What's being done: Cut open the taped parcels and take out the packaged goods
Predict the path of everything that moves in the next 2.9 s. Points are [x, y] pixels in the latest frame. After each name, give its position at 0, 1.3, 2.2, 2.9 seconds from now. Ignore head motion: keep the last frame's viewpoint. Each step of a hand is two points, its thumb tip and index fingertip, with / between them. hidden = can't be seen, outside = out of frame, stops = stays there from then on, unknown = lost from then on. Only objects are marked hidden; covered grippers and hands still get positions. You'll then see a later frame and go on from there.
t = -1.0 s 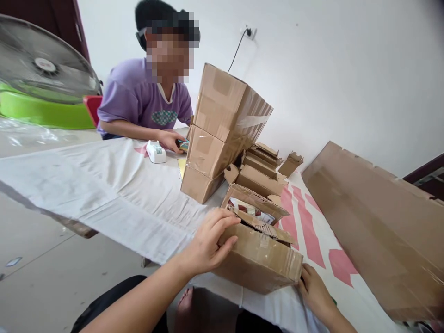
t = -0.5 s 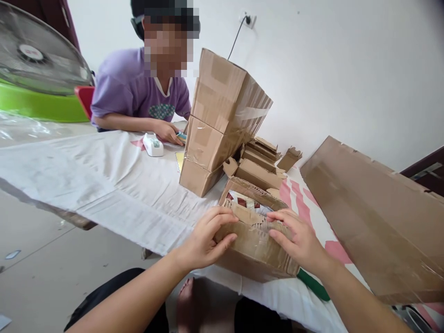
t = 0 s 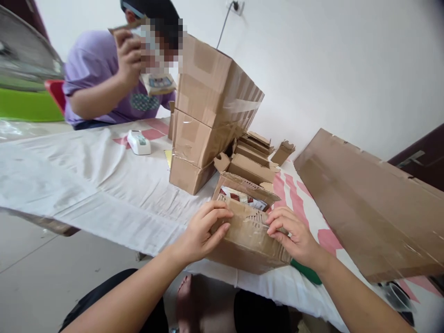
small taped cardboard parcel: [248, 237] [254, 250] [247, 238] [252, 244]
left hand: [224, 222]/[232, 216] [226, 244]/[227, 250] [216, 259]/[221, 189] [214, 270]/[225, 194]
right hand: [272, 231]/[269, 235] [326, 293]/[328, 289] [259, 236]/[253, 217] [268, 237]/[255, 223]

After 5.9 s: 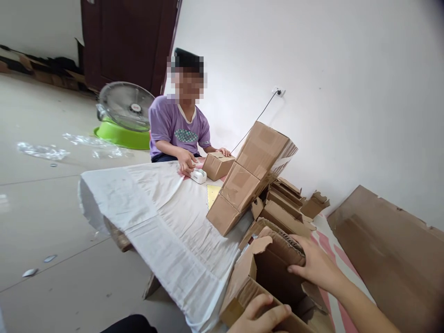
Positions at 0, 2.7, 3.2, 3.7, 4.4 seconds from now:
small taped cardboard parcel: [274, 287] [279, 254] [289, 251] [285, 240] [291, 248]
right hand: [295, 262]/[293, 241] [278, 231]/[278, 221] [283, 224]/[285, 219] [283, 215]/[284, 212] [337, 258]/[327, 252]

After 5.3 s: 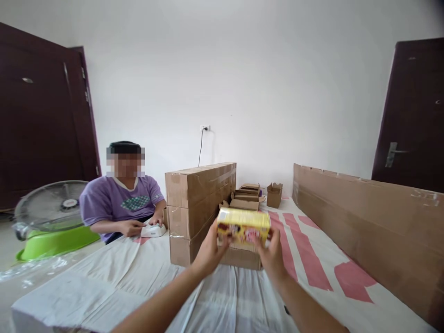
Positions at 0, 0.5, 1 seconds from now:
yellow snack box: [243, 228] [247, 271] [227, 269]
left hand: [227, 241]/[222, 220] [230, 282]/[229, 257] [222, 270]/[219, 265]
right hand: [254, 236]/[263, 232] [263, 286]/[269, 272] [242, 286]/[247, 279]

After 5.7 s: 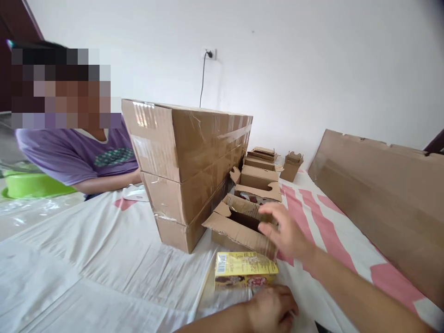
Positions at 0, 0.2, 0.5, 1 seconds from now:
left hand: [290, 323]/[298, 318] [290, 319]/[299, 312] outside unknown
right hand: [260, 220]/[259, 208] [288, 255]/[285, 244] [284, 252]/[281, 250] [273, 255]/[271, 254]

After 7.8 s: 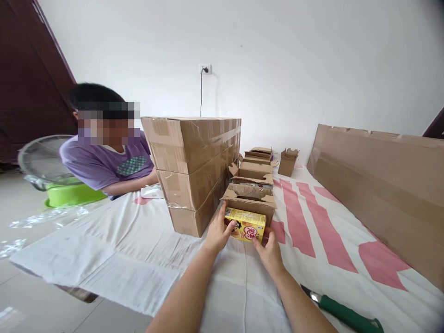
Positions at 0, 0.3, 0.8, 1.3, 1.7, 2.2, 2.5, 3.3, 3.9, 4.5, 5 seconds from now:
left hand: [232, 219]/[225, 201] [227, 216]/[219, 202] [226, 217]/[224, 205] [228, 218]/[225, 206] [227, 217]/[225, 208] [232, 221]/[229, 212] [227, 215]/[226, 214] [227, 216]/[224, 207] [240, 225]/[229, 208] [236, 226]/[229, 214] [232, 228]/[229, 214]
right hand: [255, 236]/[262, 228] [252, 238]/[259, 229] [250, 222]/[254, 203] [252, 209]/[258, 198] [261, 236]/[265, 225] [259, 240]/[264, 225] [256, 240]/[267, 226] [254, 238]/[268, 224] [263, 235]/[268, 226] [260, 237]/[263, 229] [260, 237]/[263, 229]

